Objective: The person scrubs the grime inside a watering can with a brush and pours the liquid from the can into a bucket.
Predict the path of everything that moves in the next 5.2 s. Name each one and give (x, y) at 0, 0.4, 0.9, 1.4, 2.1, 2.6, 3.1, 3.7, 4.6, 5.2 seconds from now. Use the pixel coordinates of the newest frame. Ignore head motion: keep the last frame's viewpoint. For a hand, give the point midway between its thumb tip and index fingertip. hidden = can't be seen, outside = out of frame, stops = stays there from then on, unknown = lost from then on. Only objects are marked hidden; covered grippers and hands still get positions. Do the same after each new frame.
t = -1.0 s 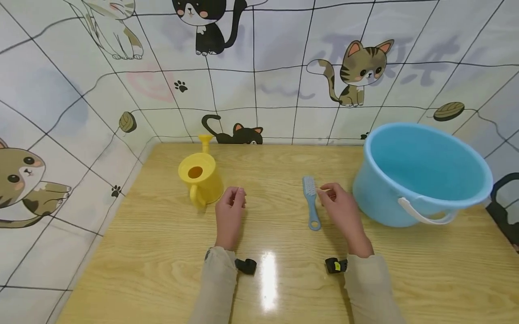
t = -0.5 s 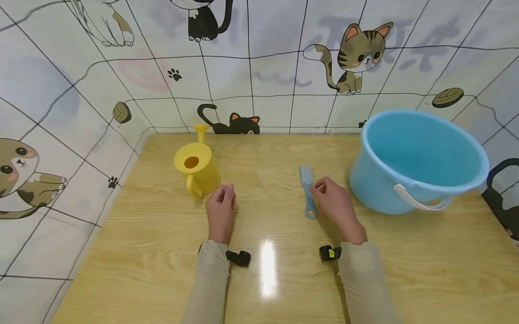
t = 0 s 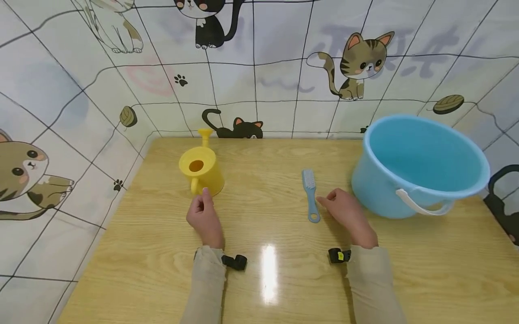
yellow watering can: (202, 172) (202, 172) (202, 172) (208, 177) (207, 176) (207, 174) (212, 175) (227, 172) (247, 171) (254, 172)
blue scrub brush: (311, 195) (311, 195) (314, 195) (315, 198) (312, 196) (314, 191) (311, 184) (312, 181) (315, 168) (299, 174)
left hand: (212, 199) (188, 191) (207, 189) (209, 193) (212, 191) (210, 192) (215, 193) (231, 193) (254, 195) (263, 196)
right hand: (327, 202) (321, 210) (321, 217) (322, 221) (322, 216) (324, 204) (325, 187) (328, 183) (335, 179) (330, 183)

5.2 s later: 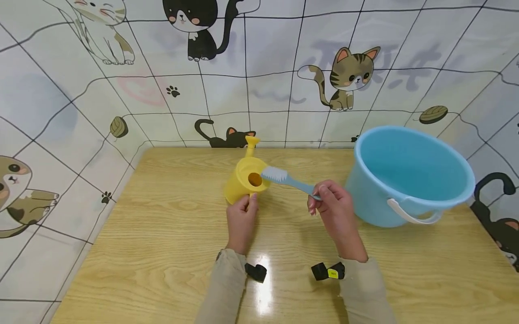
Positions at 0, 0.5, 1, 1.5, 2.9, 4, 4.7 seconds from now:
blue scrub brush: (292, 183) (283, 187) (286, 186) (284, 187) (272, 192) (270, 194) (274, 195)
right hand: (323, 192) (311, 195) (312, 192) (307, 196) (286, 207) stops

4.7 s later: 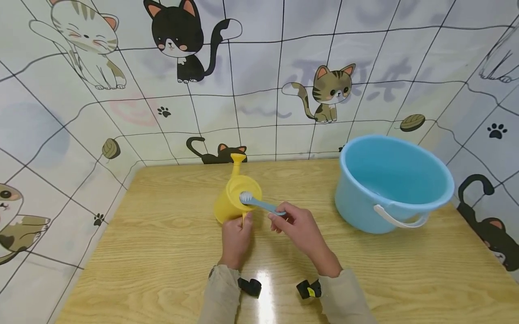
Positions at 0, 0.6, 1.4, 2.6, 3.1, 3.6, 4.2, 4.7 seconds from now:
blue scrub brush: (263, 205) (254, 208) (252, 207) (252, 211) (257, 209) stops
right hand: (275, 218) (261, 222) (261, 221) (261, 227) (270, 219) (279, 208) (276, 208) (273, 208)

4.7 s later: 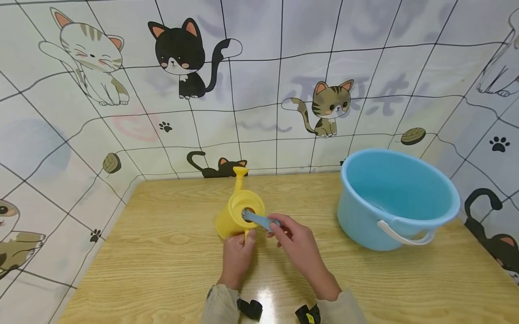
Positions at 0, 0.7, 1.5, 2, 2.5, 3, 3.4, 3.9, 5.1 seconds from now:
right hand: (273, 222) (278, 219) (276, 219) (281, 217) (276, 220) (279, 223) (280, 223) (277, 226) (280, 240)

